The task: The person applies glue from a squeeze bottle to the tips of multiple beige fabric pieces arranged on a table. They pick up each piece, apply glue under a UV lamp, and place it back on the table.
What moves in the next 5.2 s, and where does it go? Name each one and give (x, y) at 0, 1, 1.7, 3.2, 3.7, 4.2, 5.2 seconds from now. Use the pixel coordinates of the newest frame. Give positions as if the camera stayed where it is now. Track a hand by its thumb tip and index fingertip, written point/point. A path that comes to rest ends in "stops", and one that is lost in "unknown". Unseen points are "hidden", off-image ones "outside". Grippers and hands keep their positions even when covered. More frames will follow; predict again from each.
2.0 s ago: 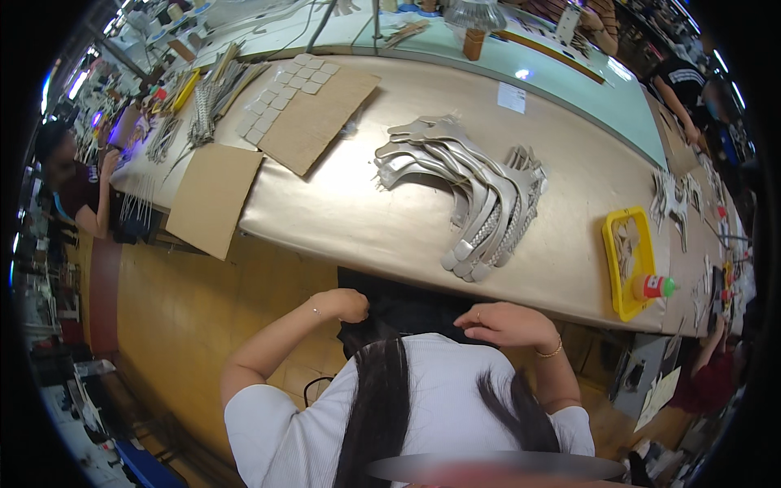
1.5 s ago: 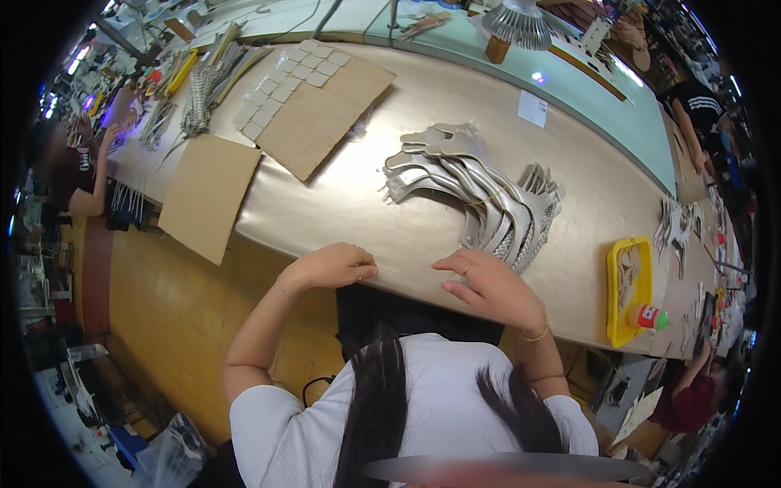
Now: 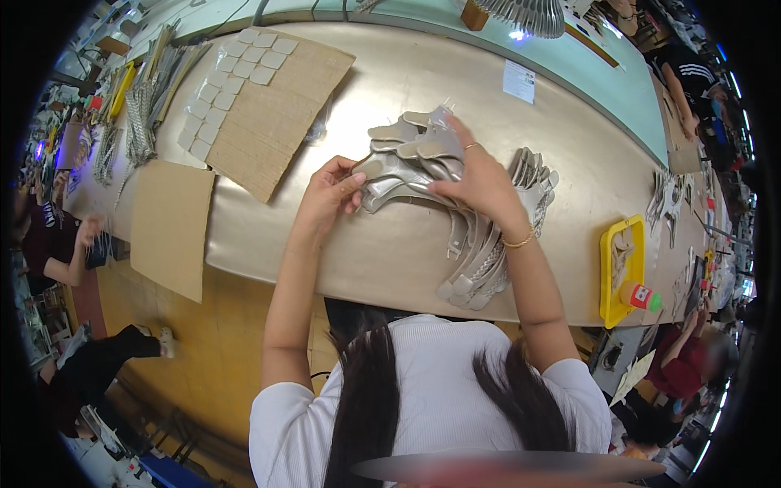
stack of silver and beige fabric pieces: (442, 171) (440, 173) (431, 169) (475, 192) stops
left hand: (364, 175)/(360, 172) (342, 170)/(352, 180) (274, 150)/(289, 147) (185, 34)/(182, 29) (185, 42)/(188, 31) (179, 33)/(184, 15) (413, 199)/(423, 204)
right hand: (434, 188)/(453, 120) (440, 182)/(453, 147) (437, 197)/(440, 180) (334, 266)/(323, 252) (330, 272)/(322, 252) (326, 268)/(322, 248) (474, 154)/(475, 148)

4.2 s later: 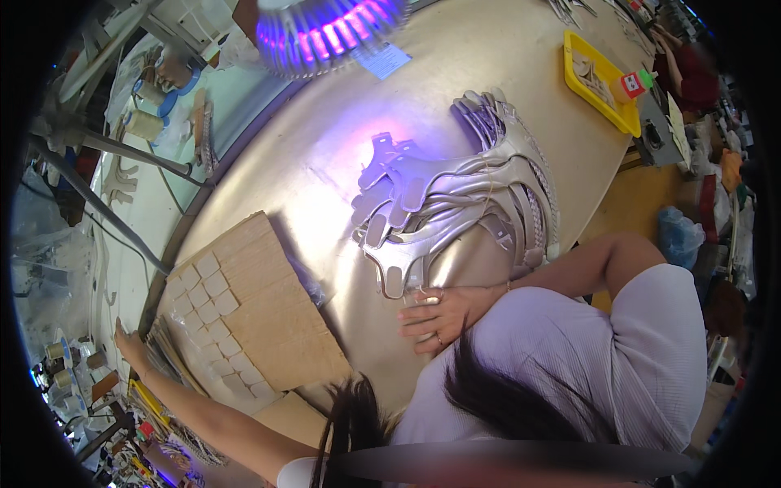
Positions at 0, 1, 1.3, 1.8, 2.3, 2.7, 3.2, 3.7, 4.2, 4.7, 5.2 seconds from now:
stack of silver and beige fabric pieces: (470, 183) (470, 183) (484, 208) (518, 237) (504, 251) (510, 245) (544, 242) (528, 266) (514, 268) (572, 247) (537, 321)
thin yellow rubber band: (491, 193) hidden hidden hidden (487, 240) (495, 231) (483, 244) (468, 259) (485, 222) (424, 22) (605, 78)
left hand: (131, 330)/(116, 317) (438, 249)/(442, 234) (437, 206)/(426, 195) (491, 217)/(463, 201) (516, 260)/(471, 220) (527, 253)/(474, 218) (550, 284)/(501, 231) (538, 298)/(477, 223) (529, 260)/(490, 226) (574, 307)/(537, 232) (528, 367)/(443, 306)
right hand: (438, 351)/(420, 345) (433, 161)/(423, 150) (449, 183)/(424, 195) (536, 208)/(509, 193) (510, 240)/(507, 231) (524, 215)/(522, 209) (726, 197)/(710, 211) (638, 179)/(624, 167) (514, 237)/(514, 225) (479, 9)/(474, 3) (627, 82)/(623, 80)

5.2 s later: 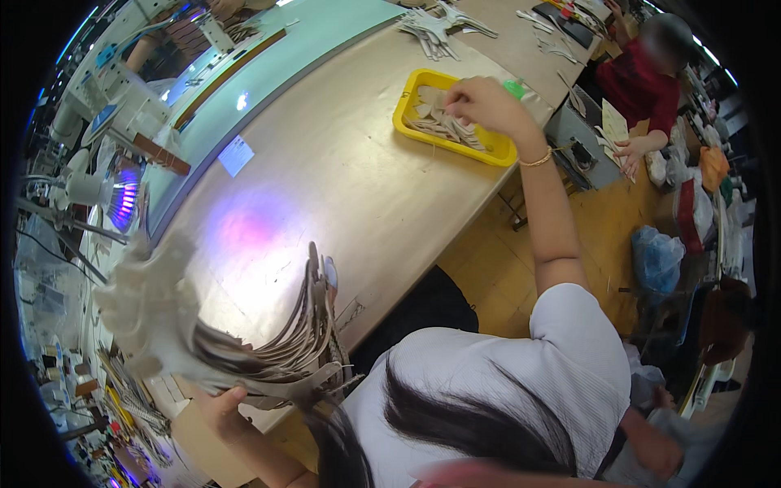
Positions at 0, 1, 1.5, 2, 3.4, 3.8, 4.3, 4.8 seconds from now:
stack of silver and beige fabric pieces: (220, 354) (242, 273) (286, 260) (304, 242) (325, 264) (319, 272) (322, 345) (177, 411)
left hand: (240, 390)/(211, 339) (286, 295)/(244, 271) (330, 322)/(312, 303) (303, 253)/(273, 232) (319, 277)/(294, 253) (317, 286)/(298, 259) (286, 324)/(271, 328) (192, 401)/(192, 404)
right hand: (452, 108)/(451, 107) (292, 326)/(236, 254) (311, 272)/(265, 254) (366, 322)/(341, 311) (379, 260)/(382, 209) (391, 289)/(371, 248) (441, 185)/(428, 199) (286, 210)/(275, 188)

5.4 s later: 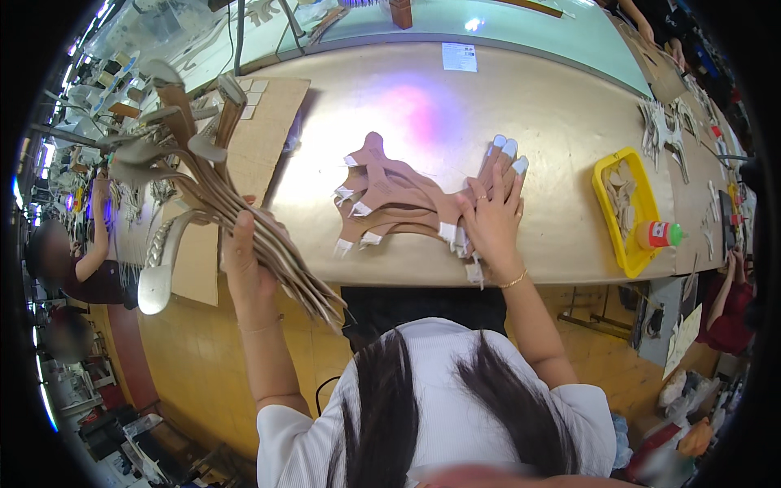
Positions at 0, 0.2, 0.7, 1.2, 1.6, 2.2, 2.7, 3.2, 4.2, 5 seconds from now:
glue squeeze bottle with red label and green cap: (657, 233) (657, 233) (657, 233) (657, 233) (657, 233) (657, 233) (652, 231) (641, 199) (546, 130) (551, 152)
stack of silver and beige fabric pieces: (232, 207) (269, 203) (365, 204) (410, 199) (378, 184) (382, 162) (402, 147) (414, 173) (371, 167) (371, 167)
stack of silver and beige fabric pieces: (421, 205) (420, 215) (427, 239) stops
left hand: (240, 213)/(251, 200) (271, 205)/(287, 194) (336, 190)/(355, 178) (395, 196)/(405, 200) (379, 182)/(361, 166) (382, 191)/(347, 141) (379, 184)/(389, 124) (432, 172)/(449, 149) (415, 145)/(404, 112) (392, 133)/(384, 115)
right hand: (460, 200)/(475, 182) (454, 215)/(472, 190) (423, 289)/(438, 217) (473, 223)/(475, 207) (395, 264)/(390, 240) (657, 257)/(652, 225) (657, 249)/(661, 218) (625, 202)/(640, 184) (560, 136)/(551, 111) (579, 148)/(545, 132)

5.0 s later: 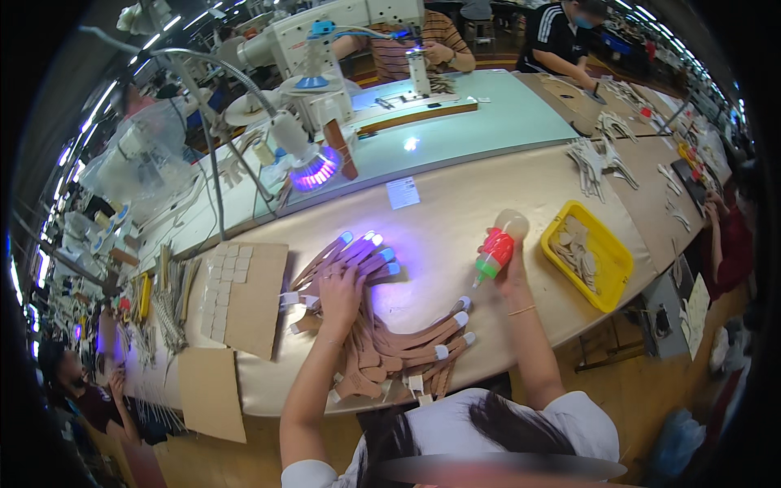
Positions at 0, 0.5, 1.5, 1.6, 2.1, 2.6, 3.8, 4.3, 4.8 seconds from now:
glue squeeze bottle with red label and green cap: (499, 246) (497, 248) (503, 248) (503, 248) (508, 250) (511, 251) (402, 176) (383, 172) (376, 178)
single beige fabric piece with white tips: hidden hidden (344, 283) (343, 289) (324, 283) (324, 272) (331, 278) (341, 278) (340, 282)
left hand: (364, 279)/(354, 265) (363, 277)/(354, 264) (347, 259)/(351, 241) (348, 267)/(353, 252) (334, 254)/(334, 237) (333, 254)/(336, 240) (352, 233)/(358, 229) (362, 228)/(368, 225) (360, 230)/(363, 227)
right hand: (520, 234)/(489, 231) (520, 232)/(487, 235) (525, 232)/(491, 233) (526, 231)/(492, 233) (532, 234)/(496, 236) (535, 235)/(498, 236) (394, 195)/(403, 167) (365, 192)/(377, 163) (360, 199)/(372, 171)

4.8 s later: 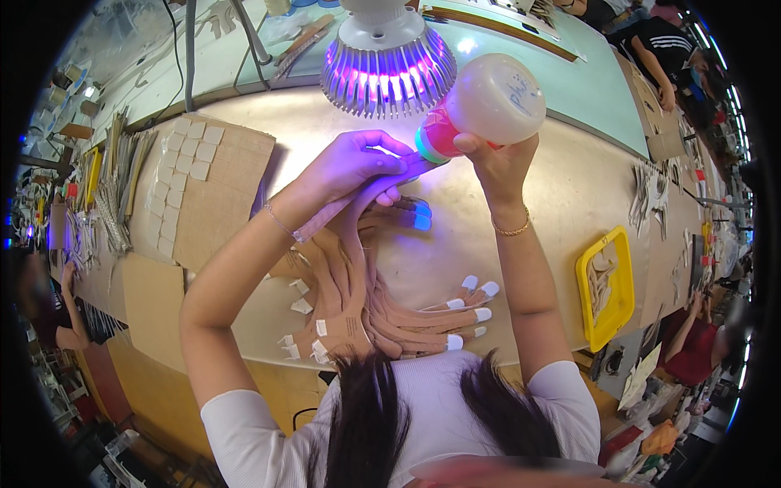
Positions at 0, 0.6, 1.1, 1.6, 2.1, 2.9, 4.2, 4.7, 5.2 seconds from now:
glue squeeze bottle with red label and green cap: (478, 112) (482, 120) (497, 119) (498, 128) (499, 122) (505, 125) (564, 199) (530, 190) (560, 201)
single beige fabric piece with white tips: (349, 229) (346, 230) (346, 232) (347, 235) (348, 237) (347, 239) (179, 308) (171, 327) (171, 327)
left hand: (401, 160)/(405, 156) (399, 157)/(403, 153) (398, 163)/(401, 157) (396, 164)/(401, 158) (400, 167)/(405, 160) (396, 170)/(403, 163) (133, 270)/(131, 263) (289, 193)/(282, 177) (353, 194)/(348, 176)
right hand: (447, 144)/(470, 93) (454, 153)/(473, 99) (478, 152)/(498, 95) (475, 159)/(492, 104) (472, 156)/(493, 102) (472, 160)/(503, 97) (610, 219)/(564, 158) (590, 206)/(528, 147) (606, 211)/(561, 164)

